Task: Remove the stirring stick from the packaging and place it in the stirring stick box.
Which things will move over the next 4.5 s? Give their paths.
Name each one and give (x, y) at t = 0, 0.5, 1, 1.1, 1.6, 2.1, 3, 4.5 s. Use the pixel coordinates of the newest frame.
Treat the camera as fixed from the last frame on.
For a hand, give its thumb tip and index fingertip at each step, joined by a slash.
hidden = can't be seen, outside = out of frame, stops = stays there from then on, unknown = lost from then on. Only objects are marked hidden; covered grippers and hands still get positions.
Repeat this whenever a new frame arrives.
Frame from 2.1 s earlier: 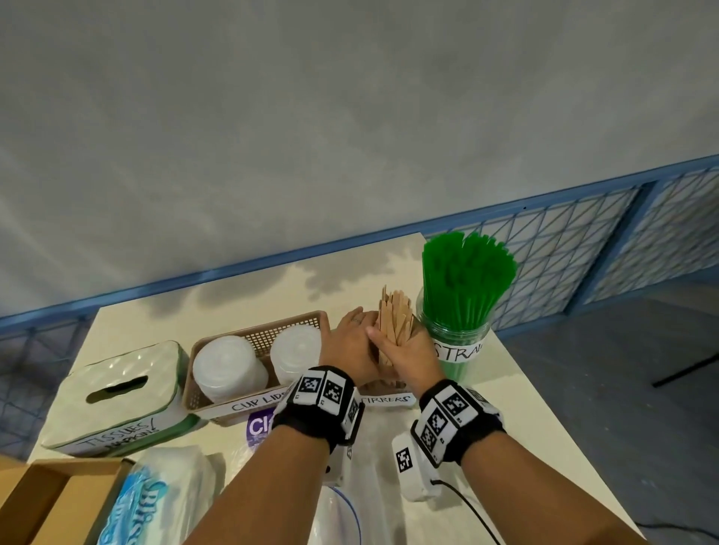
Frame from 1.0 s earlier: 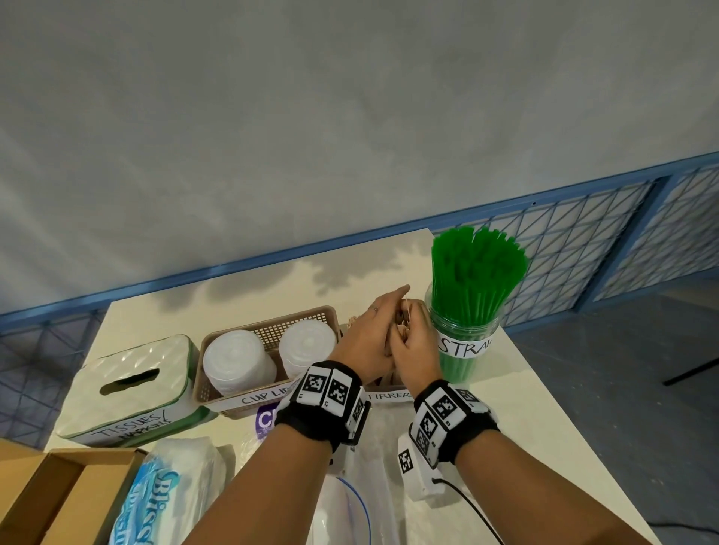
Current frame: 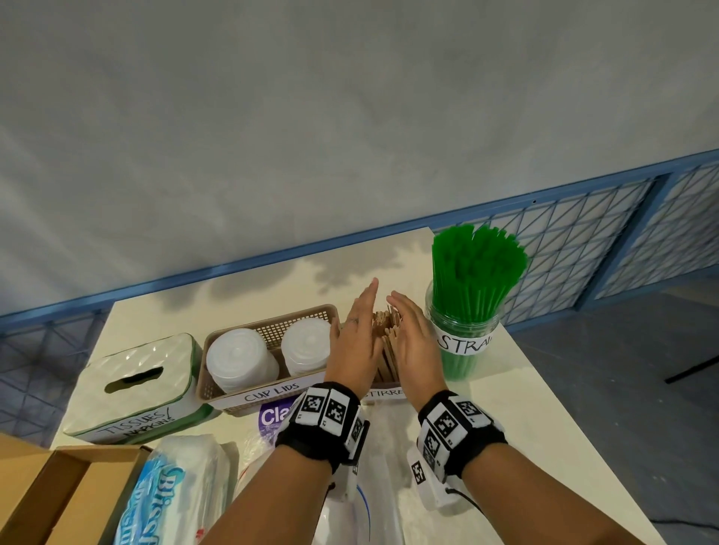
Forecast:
bundle of wooden stirrers: hidden hidden hidden hidden hidden hidden outside (300, 516)
clear plastic zip bag: (339, 497) (339, 497) (339, 497) (339, 497) (339, 497) (339, 497) outside (300, 524)
left hand: (375, 334)/(371, 278) (373, 315)/(366, 273) (390, 323)/(390, 299) (388, 327)/(390, 301) (395, 320)/(390, 283) (395, 358)/(385, 305) (299, 494)/(241, 458) (293, 524)/(268, 497)
right hand: (403, 330)/(389, 298) (401, 330)/(384, 296) (392, 320)/(385, 306) (394, 322)/(385, 308) (394, 323)/(390, 297) (391, 359)/(410, 310) (303, 533)/(292, 529) outside/(270, 518)

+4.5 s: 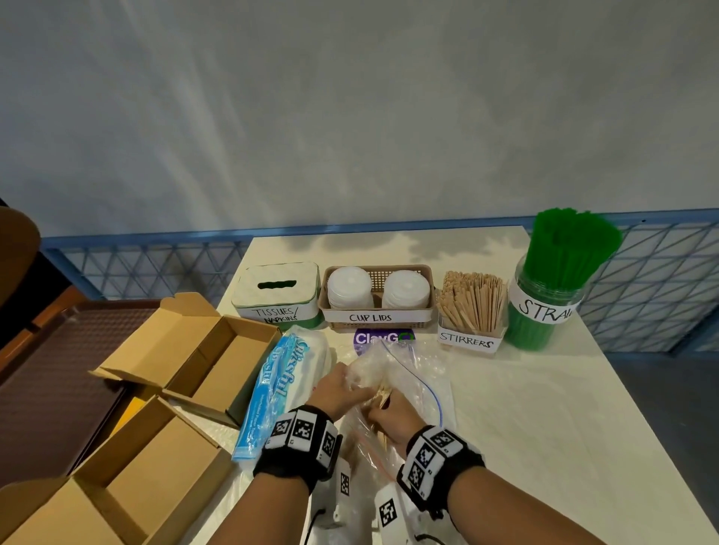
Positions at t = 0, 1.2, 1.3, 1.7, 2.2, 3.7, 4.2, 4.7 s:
bundle of wooden stirrers: (381, 405) (390, 389) (387, 389) (402, 383) (427, 352) (499, 274) hidden hidden
clear plastic zip bag: (388, 399) (404, 390) (404, 394) (392, 407) (385, 415) (369, 377) stops
left hand: (384, 395)/(363, 381) (396, 350)/(390, 339) (385, 341)/(386, 340) (385, 349)/(369, 333) (359, 346)/(362, 339) (480, 324)/(455, 267) (490, 308)/(468, 259) (478, 299)/(464, 265)
right hand: (363, 418)/(358, 400) (373, 394)/(369, 392) (370, 393)/(366, 386) (390, 374)/(384, 382) (428, 322)/(423, 340) (485, 272)/(485, 275) (488, 267)/(477, 253) (491, 271)/(474, 275)

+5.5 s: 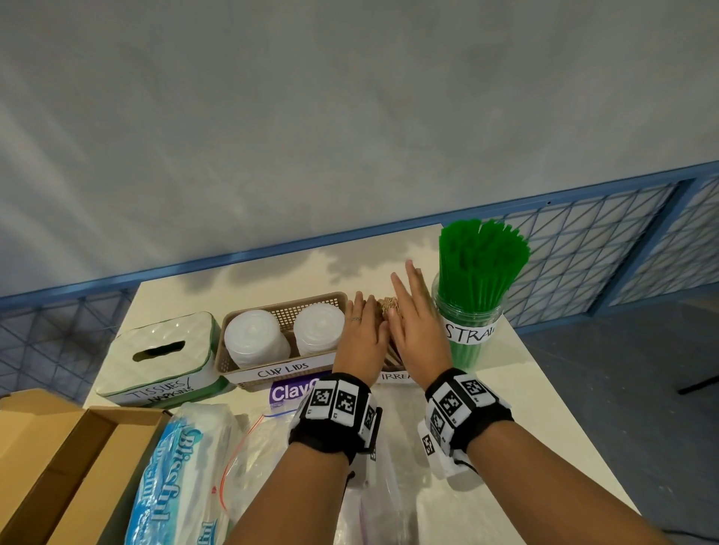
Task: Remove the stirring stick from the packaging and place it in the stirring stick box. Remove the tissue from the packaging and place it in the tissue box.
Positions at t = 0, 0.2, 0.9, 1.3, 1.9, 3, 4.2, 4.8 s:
clear plastic zip bag: (275, 466) (275, 466) (275, 466) (275, 466) (316, 474) (275, 427) (310, 486) (317, 470)
left hand: (383, 316)/(372, 292) (387, 324)/(377, 293) (395, 326)/(388, 295) (404, 328)/(399, 294) (328, 379)/(320, 371) (242, 388)/(246, 410) (325, 415)/(323, 387) (174, 382)/(190, 404)
right hand: (392, 305)/(392, 273) (393, 321)/(392, 293) (402, 327)/(408, 296) (415, 360)/(416, 323) (346, 444)/(350, 401) (300, 443)/(369, 332) (312, 397)/(306, 386) (427, 355)/(420, 376)

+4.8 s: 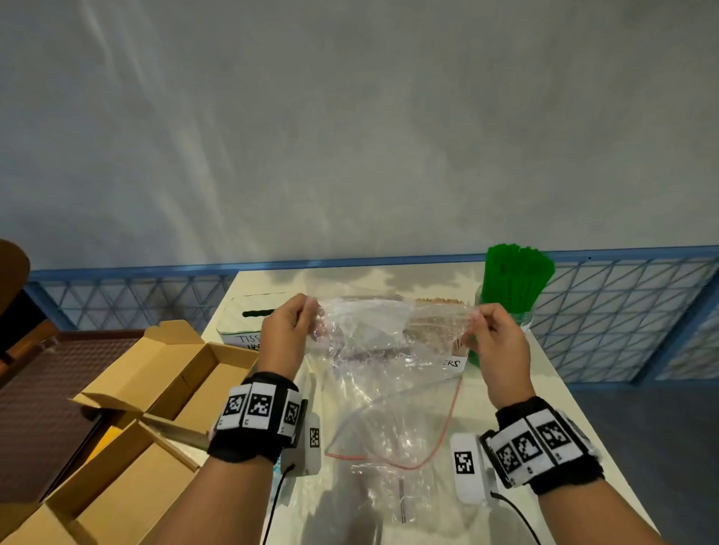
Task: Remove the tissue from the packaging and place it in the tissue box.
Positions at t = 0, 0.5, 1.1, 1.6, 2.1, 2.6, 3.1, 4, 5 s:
clear plastic zip bag: (391, 371) (388, 357) (377, 360) (399, 318) (400, 328) (397, 347) (367, 370) (371, 452) (371, 452)
left hand: (315, 298)/(322, 312) (364, 304)/(365, 322) (356, 296)/(358, 311) (339, 330)/(323, 309) (334, 311)/(329, 299) (351, 316)/(352, 313) (343, 400)/(346, 389) (395, 448)/(356, 422) (393, 473)/(359, 431)
right hand: (472, 310)/(467, 321) (430, 325)/(447, 309) (409, 334)/(443, 272) (461, 306)/(455, 308) (464, 329)/(470, 293) (469, 334)/(469, 327) (370, 304)/(371, 270) (382, 428)/(385, 394) (382, 423)/(368, 395)

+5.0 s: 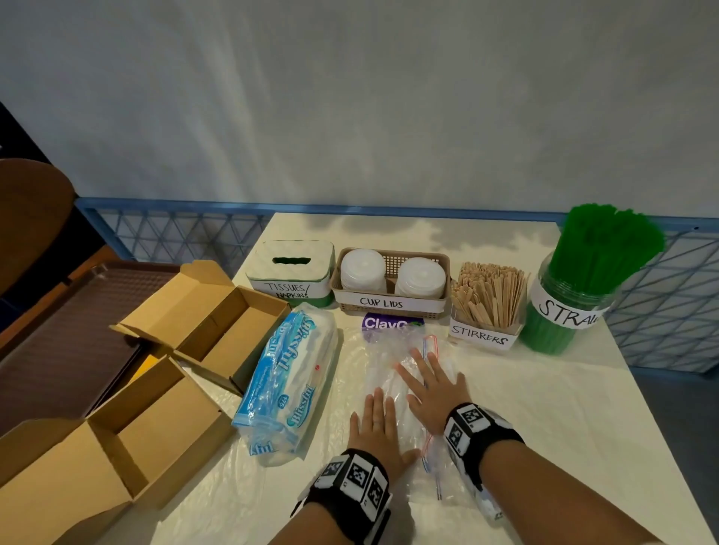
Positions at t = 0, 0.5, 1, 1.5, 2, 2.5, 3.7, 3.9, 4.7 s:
green tissue box with label: (292, 284) (292, 284) (285, 278) (289, 281) (273, 240) (399, 383) (405, 399) (405, 398) (404, 388)
white slotted tissue box lid: (291, 260) (291, 260) (280, 254) (285, 257) (267, 209) (398, 349) (400, 368) (400, 368) (385, 352)
left hand: (415, 446)/(382, 397) (286, 236)/(293, 243) (261, 252)/(251, 259) (259, 264)/(256, 270) (237, 202)/(224, 201) (376, 357)/(350, 321) (375, 412)/(369, 331) (374, 414)/(368, 330) (379, 418)/(357, 314)
right hand: (409, 393)/(397, 361) (364, 306)/(369, 291) (314, 255)/(329, 258) (316, 265)/(331, 271) (316, 230)/(332, 224) (452, 366)/(469, 362) (382, 366)/(388, 383) (384, 364)/(388, 382) (385, 341)/(391, 371)

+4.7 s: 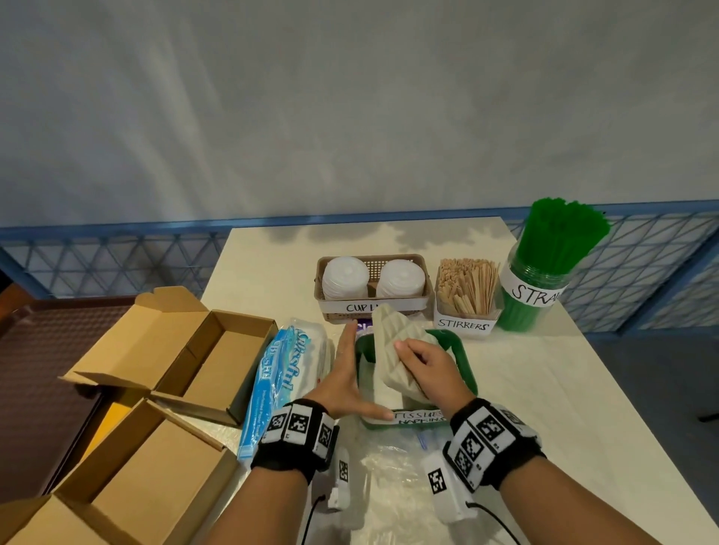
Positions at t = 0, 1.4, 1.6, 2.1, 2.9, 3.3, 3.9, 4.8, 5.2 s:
white slotted tissue box lid: (402, 352) (533, 399) (542, 409) stops
blue and white plastic tissue pack: (281, 383) (290, 387) (287, 384) (323, 353) (470, 513) (453, 513) (434, 502) (439, 485) (430, 498)
stack of white tissues: hidden hidden hidden hidden hidden hidden (404, 483) (410, 470) (415, 468)
left hand: (398, 417)/(354, 321) (333, 374)/(285, 354) (304, 401)/(260, 382) (299, 321)/(308, 327) (441, 530)/(449, 532) (403, 519)/(375, 435) (376, 463)/(383, 471) (374, 452)/(381, 443) (375, 452)/(372, 445)
right hand: (393, 342)/(405, 369) (513, 394)/(505, 396) (501, 380)/(504, 370) (456, 343)/(456, 338) (519, 500)/(514, 445) (427, 525)/(400, 494) (417, 514)/(415, 449) (409, 489)/(396, 440) (421, 471)/(413, 445)

